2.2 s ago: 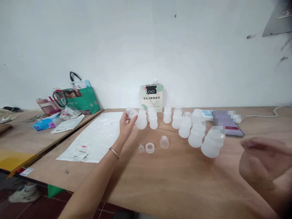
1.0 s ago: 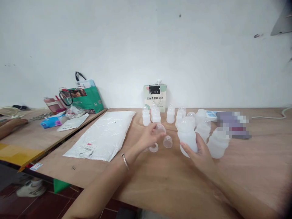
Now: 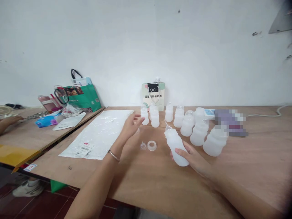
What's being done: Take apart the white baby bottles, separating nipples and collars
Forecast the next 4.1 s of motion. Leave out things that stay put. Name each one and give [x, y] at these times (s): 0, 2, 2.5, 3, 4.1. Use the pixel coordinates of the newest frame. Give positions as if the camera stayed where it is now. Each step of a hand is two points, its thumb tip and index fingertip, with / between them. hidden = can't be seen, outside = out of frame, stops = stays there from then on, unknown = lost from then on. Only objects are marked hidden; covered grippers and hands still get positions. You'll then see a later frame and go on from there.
white baby bottle: [177, 148] hidden hidden [212, 120] [212, 120]
white collar ring: [171, 133] [137, 119] [138, 117] [165, 135] [165, 146]
clear silicone nipple: [167, 127] [135, 115] [137, 114] [160, 132] [135, 146]
left hand: [146, 122]/[144, 118] [139, 117]/[140, 114] [143, 119]/[142, 112] [165, 138]/[164, 134] [143, 130]/[143, 130]

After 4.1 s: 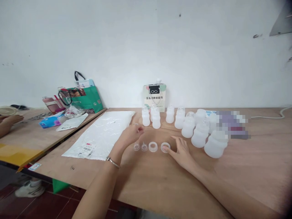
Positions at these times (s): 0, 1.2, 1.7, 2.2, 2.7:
white baby bottle: [156, 120] [177, 150] [177, 153] [177, 153] [175, 145]
clear bottle cap: [156, 111] [124, 111] [137, 124] stops
white collar ring: [156, 114] [171, 136] [170, 135] [168, 135] [163, 129]
clear silicone nipple: hidden [168, 130] [167, 129] [165, 130] [158, 126]
left hand: [144, 131]/[144, 131] [128, 110]/[127, 110] [154, 125]/[156, 122] [167, 134]/[173, 131] [161, 129]/[164, 124]
right hand: [166, 147]/[170, 138] [170, 146]/[168, 138] [173, 147]/[171, 140] [172, 146]/[169, 141] [178, 137]/[167, 141]

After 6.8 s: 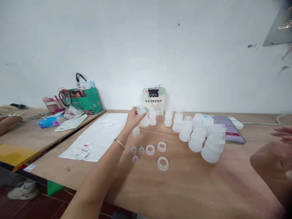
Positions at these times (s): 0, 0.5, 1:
white baby bottle: [145, 119] [179, 159] [181, 162]
clear bottle cap: [141, 111] [161, 131] [136, 125]
white collar ring: [142, 114] [167, 139] [172, 145]
left hand: [147, 113]/[143, 110] [157, 123]/[163, 126] [140, 127]/[136, 122]

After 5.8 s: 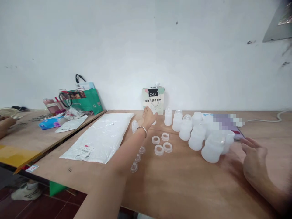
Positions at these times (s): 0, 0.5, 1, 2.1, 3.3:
white baby bottle: [152, 119] [170, 129] [184, 160] [185, 165] [171, 153]
clear bottle cap: hidden [160, 110] [129, 113] [134, 121] [134, 121]
white collar ring: hidden [163, 116] [175, 146] [180, 147] [164, 144]
clear silicone nipple: [142, 150] [142, 150] [142, 150] [141, 149] [146, 140]
clear silicone nipple: [137, 158] [137, 158] [137, 158] [138, 156] [141, 149]
clear silicone nipple: hidden hidden [170, 142] [177, 139] [160, 142]
left hand: [157, 113]/[150, 107] [167, 114]/[166, 111] [130, 111]/[136, 112] [145, 157]/[142, 140] [166, 144]/[166, 139]
right hand: [239, 143]/[244, 138] [208, 160]/[214, 140] [180, 161]/[181, 150] [182, 154]/[181, 152] [172, 156]/[176, 141]

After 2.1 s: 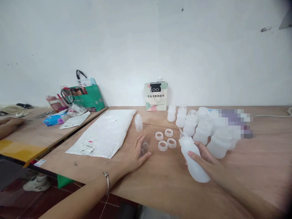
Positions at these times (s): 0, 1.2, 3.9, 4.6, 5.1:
white baby bottle: [195, 162] [180, 149] [259, 151] stops
white baby bottle: [219, 145] [219, 145] [219, 145] [236, 179] [199, 177]
clear bottle cap: [225, 132] [225, 132] [225, 132] [245, 178] [123, 120]
white collar ring: [186, 143] [169, 140] [162, 163] stops
white collar ring: [223, 137] [223, 137] [223, 137] [240, 178] [184, 160]
clear silicone nipple: [145, 145] [151, 136] stops
clear silicone nipple: [142, 152] [146, 145] stops
clear silicone nipple: [182, 136] [165, 138] [147, 159] stops
left hand: [149, 153]/[145, 136] [171, 141]/[171, 135] [149, 163]/[148, 157] [166, 171]/[170, 146] [122, 117]/[132, 117]
right hand: [188, 151]/[187, 148] [177, 152]/[181, 137] unknown

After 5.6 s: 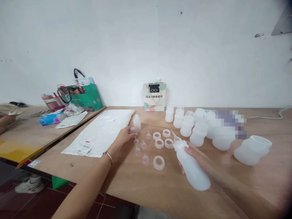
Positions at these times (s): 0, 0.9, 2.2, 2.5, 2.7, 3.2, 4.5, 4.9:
white baby bottle: [193, 168] [180, 148] [209, 149] [217, 150] stops
white baby bottle: [198, 134] [198, 134] [198, 134] [198, 134] [198, 134] [198, 134] [195, 148] [189, 149]
clear bottle cap: [203, 122] [203, 122] [203, 122] [203, 122] [203, 122] [203, 122] [191, 127] [135, 114]
white collar ring: [181, 147] [167, 133] [156, 130] [164, 138] [177, 153] [178, 156] [176, 157] [176, 157]
clear silicone nipple: [177, 140] [162, 128] [153, 129] [160, 136] [173, 149] [143, 134] [142, 137] [142, 137]
left hand: [136, 133]/[133, 131] [171, 134]/[171, 132] [159, 133]/[157, 127] [167, 142]/[165, 140] [176, 154]/[174, 156] [148, 132]/[149, 129] [203, 136]/[196, 126] [144, 117]/[146, 111]
right hand: [184, 147]/[179, 147] [182, 139]/[177, 134] unknown

